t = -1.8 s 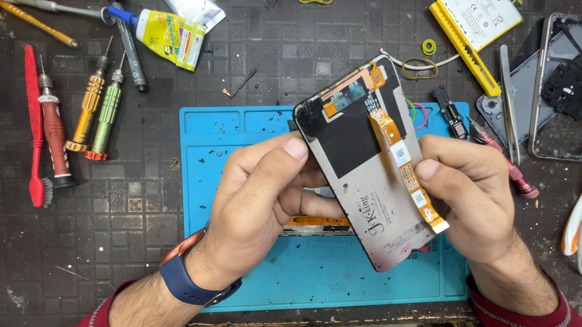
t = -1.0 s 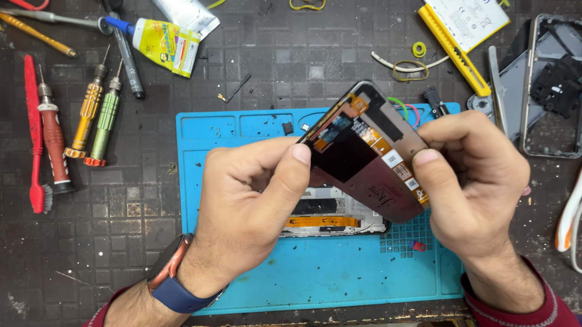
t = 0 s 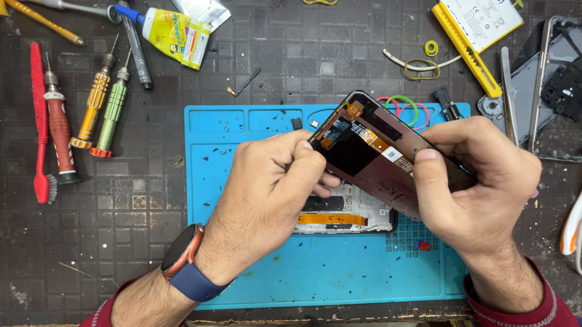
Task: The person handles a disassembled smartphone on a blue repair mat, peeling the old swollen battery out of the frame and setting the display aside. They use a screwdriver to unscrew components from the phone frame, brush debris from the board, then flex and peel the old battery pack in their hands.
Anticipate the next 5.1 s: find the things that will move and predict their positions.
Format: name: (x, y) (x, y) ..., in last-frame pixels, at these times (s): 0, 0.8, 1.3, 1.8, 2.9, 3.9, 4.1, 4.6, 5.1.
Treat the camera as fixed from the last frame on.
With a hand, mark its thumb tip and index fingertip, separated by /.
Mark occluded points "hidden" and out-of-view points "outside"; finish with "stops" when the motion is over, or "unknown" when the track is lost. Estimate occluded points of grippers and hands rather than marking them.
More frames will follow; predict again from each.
phone display panel with orange flex cable: (389, 159) (392, 159) (385, 159) (389, 155) (393, 158) (387, 161) (393, 155) (397, 148) (383, 158)
left hand: (313, 150)/(324, 174) (321, 150)/(326, 181) (314, 154)/(328, 176) (311, 146)/(344, 164) (309, 146)/(346, 160) (314, 155)/(334, 165) (313, 135)/(345, 135) (311, 128)/(309, 111) (307, 121)/(294, 122)
right hand: (430, 145)/(431, 139) (436, 143)/(436, 138) (432, 145)/(432, 143) (435, 145)/(435, 143) (444, 146)/(440, 143) (442, 152)/(440, 150) (445, 147)/(447, 143) (446, 145)/(452, 147) (435, 161)/(440, 157)

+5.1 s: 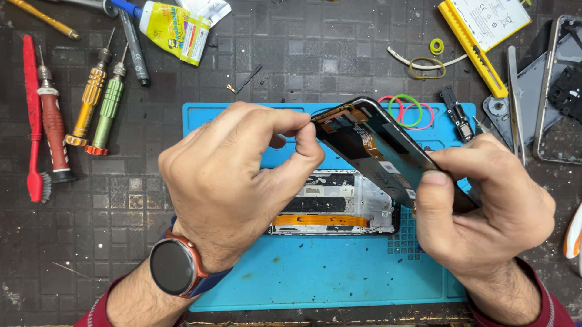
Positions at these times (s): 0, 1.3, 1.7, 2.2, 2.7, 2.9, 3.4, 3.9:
phone display panel with orange flex cable: (387, 159) (391, 135) (385, 139) (364, 174) (361, 188) (357, 188) (361, 188) (361, 185)
left hand: (310, 121)/(296, 122) (276, 110)/(265, 105) (222, 69)/(229, 79) (311, 120)/(310, 74) (319, 149)/(314, 131) (318, 150)/(314, 132) (313, 124)/(309, 113) (305, 122)/(298, 120)
right hand: (439, 163)/(444, 158) (445, 136)/(435, 138) (440, 142)/(430, 144) (409, 168)/(407, 168) (401, 173)/(398, 170) (395, 176)/(394, 174) (397, 175)/(396, 173) (400, 175)/(397, 174)

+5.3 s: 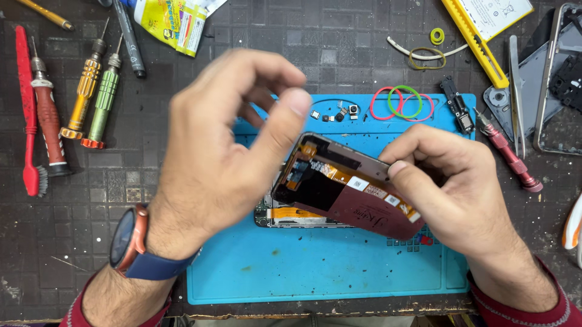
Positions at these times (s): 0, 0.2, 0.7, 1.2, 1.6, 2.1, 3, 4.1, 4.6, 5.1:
phone display panel with orange flex cable: (353, 189) (357, 164) (348, 148) (353, 154) (347, 157) (348, 160) (350, 163) (343, 166) (338, 163) (331, 156)
left hand: (300, 102)/(290, 83) (343, 143)/(333, 113) (333, 126)/(323, 98) (339, 136)/(328, 107) (337, 135)/(325, 102) (339, 137)/(324, 104) (341, 144)/(325, 105) (335, 140)/(323, 101) (311, 126)/(309, 95) (298, 115)/(294, 84)
right hand: (396, 167)/(390, 170) (410, 150)/(394, 148) (381, 182)/(380, 129) (382, 190)/(380, 141) (380, 190)/(373, 145) (372, 199)/(374, 147) (384, 194)/(366, 143) (393, 179)/(367, 144) (430, 151)/(393, 123) (559, 96)/(560, 90)

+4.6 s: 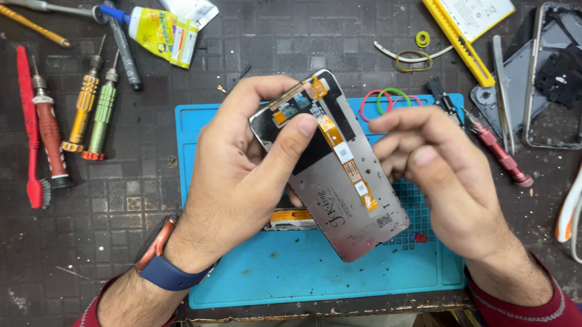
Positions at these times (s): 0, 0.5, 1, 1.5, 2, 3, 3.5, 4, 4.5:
phone display panel with orange flex cable: (331, 165) (320, 158) (324, 134) (372, 111) (412, 171) (516, 109) (506, 102) stops
phone frame with orange ribbon cable: (293, 218) (293, 218) (293, 218) (293, 218) (293, 218) (293, 218) (323, 198) (337, 196) (334, 195)
left hand: (303, 131)/(300, 100) (289, 120)/(285, 90) (266, 100)/(269, 81) (280, 128)/(298, 93) (322, 168)/(319, 132) (346, 203)/(323, 150) (294, 242)/(301, 164) (303, 232)/(315, 148) (304, 232)/(313, 156)
right hand: (420, 151)/(384, 124) (541, 93)/(542, 87) (490, 108)/(479, 92) (385, 229)/(423, 94) (383, 227)/(425, 111) outside/(487, 43) (564, 77)/(468, 50) (564, 74)/(473, 49) (557, 75)/(475, 44)

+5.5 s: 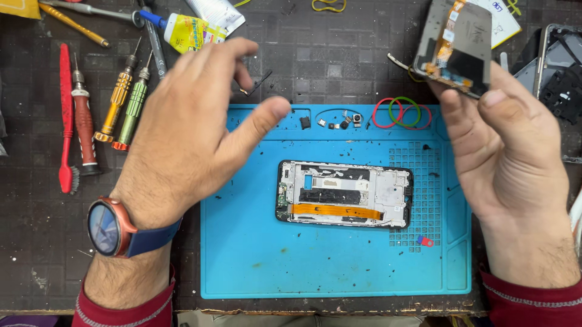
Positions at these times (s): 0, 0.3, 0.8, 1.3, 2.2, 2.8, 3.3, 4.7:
phone display panel with orange flex cable: (455, 44) (475, 35) (472, 42) (414, 59) (324, 36) stops
black loudspeaker module: (453, 115) (453, 115) (453, 115) (453, 115) (453, 115) (455, 115) (468, 108) (392, 183)
left hand: (283, 113)/(245, 54) (262, 81)/(198, 2) (112, 29)/(106, 23) (134, 48)/(123, 42) (260, 101)/(245, 67) (293, 148)/(293, 104) (336, 209)/(349, 120) (348, 187)/(348, 179)
right hand: (490, 91)/(462, 60) (517, 77)/(499, 43) (508, 97)/(496, 89) (473, 100)/(455, 85) (521, 117)/(530, 81) (443, 122)/(460, 100) (460, 115)/(486, 104) (389, 194)/(403, 184)

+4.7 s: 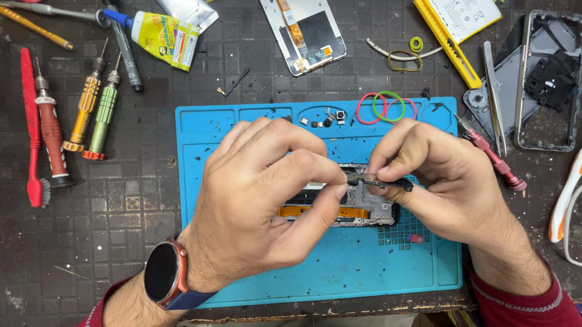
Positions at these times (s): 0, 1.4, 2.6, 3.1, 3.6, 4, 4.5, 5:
black loudspeaker module: (377, 183) (373, 205) (338, 181) (363, 199) (354, 190) (354, 198) stops
white and orange toothbrush: (566, 198) (566, 198) hidden hidden hidden (378, 172) (389, 161) (373, 163)
left hand: (333, 188)/(332, 181) (212, 94)/(138, 55) (326, 172)/(345, 137) (347, 187)/(369, 149) (345, 180)/(364, 149) (346, 184)/(363, 157) (340, 183)/(358, 154) (340, 180)/(355, 155)
right hand: (377, 191)/(391, 181) (382, 204)/(403, 199) unknown

